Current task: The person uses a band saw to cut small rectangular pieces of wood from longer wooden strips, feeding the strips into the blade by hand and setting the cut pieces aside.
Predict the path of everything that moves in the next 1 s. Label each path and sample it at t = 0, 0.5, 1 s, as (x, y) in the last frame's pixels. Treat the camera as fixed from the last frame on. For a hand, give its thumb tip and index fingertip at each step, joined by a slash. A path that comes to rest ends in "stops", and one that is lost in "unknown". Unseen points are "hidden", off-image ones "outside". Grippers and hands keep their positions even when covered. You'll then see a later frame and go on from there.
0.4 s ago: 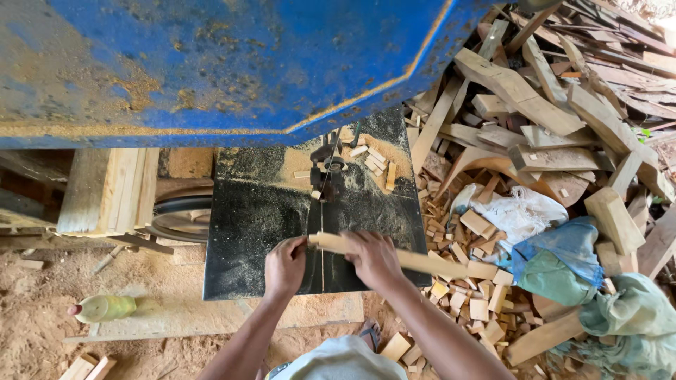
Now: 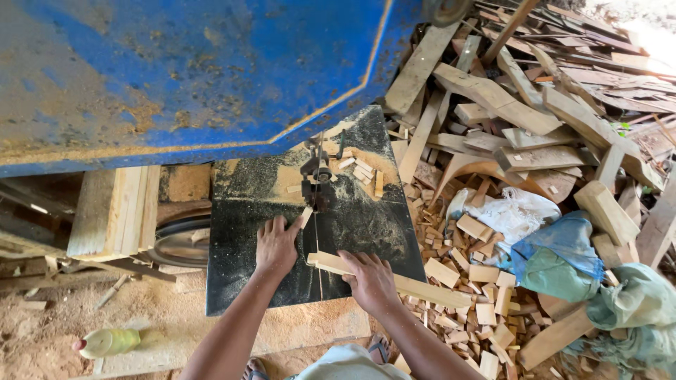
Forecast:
long wooden strip: (391, 281) (418, 323) (317, 323)
left hand: (283, 237)/(298, 219) (364, 339)/(383, 326) (365, 338)/(367, 307)
right hand: (349, 278)/(343, 251) (390, 316)/(401, 289) (325, 341)/(314, 306)

